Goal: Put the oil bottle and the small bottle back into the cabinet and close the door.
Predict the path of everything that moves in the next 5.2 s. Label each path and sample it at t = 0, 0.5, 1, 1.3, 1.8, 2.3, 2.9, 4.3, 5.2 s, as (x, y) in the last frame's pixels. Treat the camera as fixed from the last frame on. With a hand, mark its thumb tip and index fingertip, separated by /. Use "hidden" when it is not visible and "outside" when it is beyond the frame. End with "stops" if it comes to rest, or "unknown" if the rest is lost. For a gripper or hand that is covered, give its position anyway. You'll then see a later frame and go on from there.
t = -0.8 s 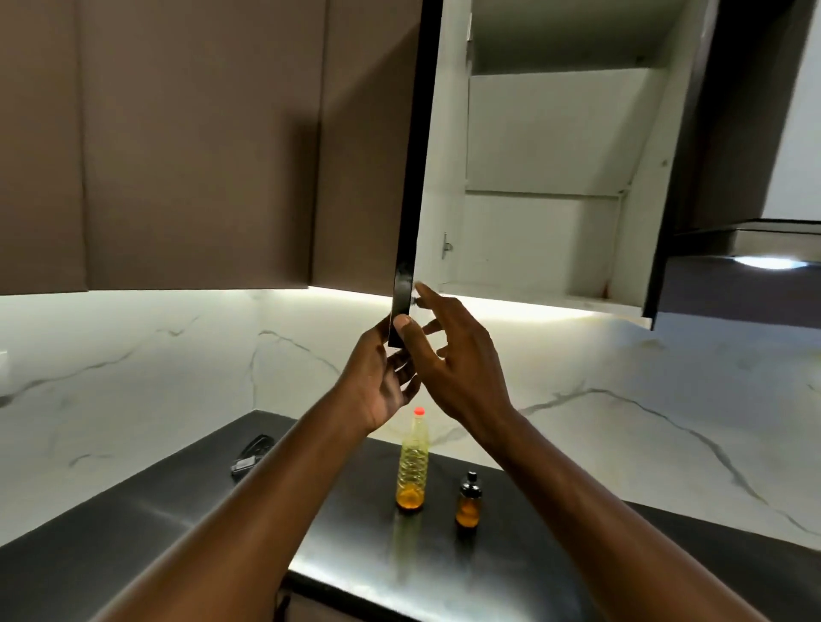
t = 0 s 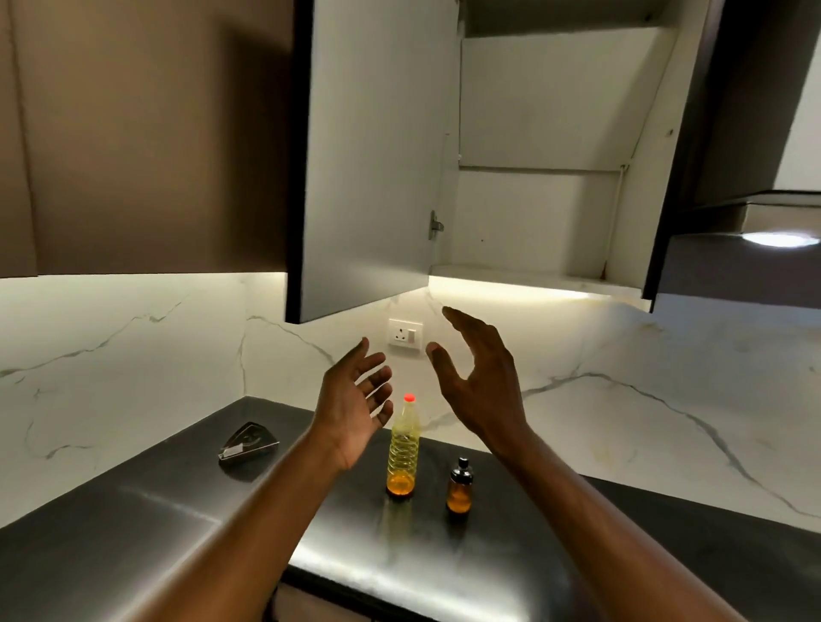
oil bottle with red cap: (404, 451) (404, 451) (404, 451) (405, 444) (430, 424) (487, 372) (525, 263) (510, 222) (509, 212)
small amber bottle with black cap: (459, 487) (459, 487) (459, 487) (462, 486) (487, 464) (546, 400) (596, 283) (566, 254) (564, 245)
left hand: (370, 346)/(391, 358) (452, 440)/(440, 431) (433, 458)/(389, 433) (426, 467)/(395, 442) (446, 452)/(421, 427) (510, 409)/(475, 375) (554, 292)/(510, 266) (530, 236)/(506, 228) (538, 210)/(493, 171)
right hand: (431, 346)/(448, 307) (490, 438)/(500, 407) (453, 488)/(480, 461) (445, 496)/(462, 482) (467, 474)/(485, 457) (524, 406)/(543, 389) (574, 290)/(591, 279) (545, 260)/(563, 254) (558, 212)/(596, 172)

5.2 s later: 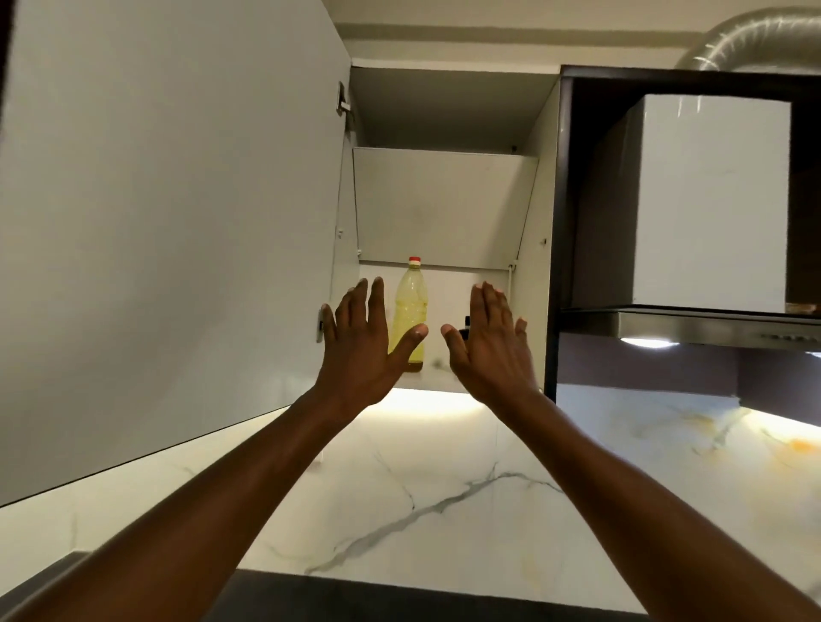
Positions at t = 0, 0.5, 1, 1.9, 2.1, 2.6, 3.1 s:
brown cabinet door labeled WS 14: (180, 218) (180, 218) (154, 131) (350, 193) (405, 204) (443, 209) (437, 218)
left hand: (422, 326)/(375, 277) (164, 328)/(95, 188) outside (255, 421)/(262, 379) (373, 433)/(351, 376) (443, 398)/(422, 347) (436, 421)/(419, 380)
right hand: (446, 323)/(481, 281) (206, 281)/(253, 216) outside (367, 410)/(373, 366) (445, 416)/(450, 346) (526, 423)/(531, 363) (523, 429)/(529, 375)

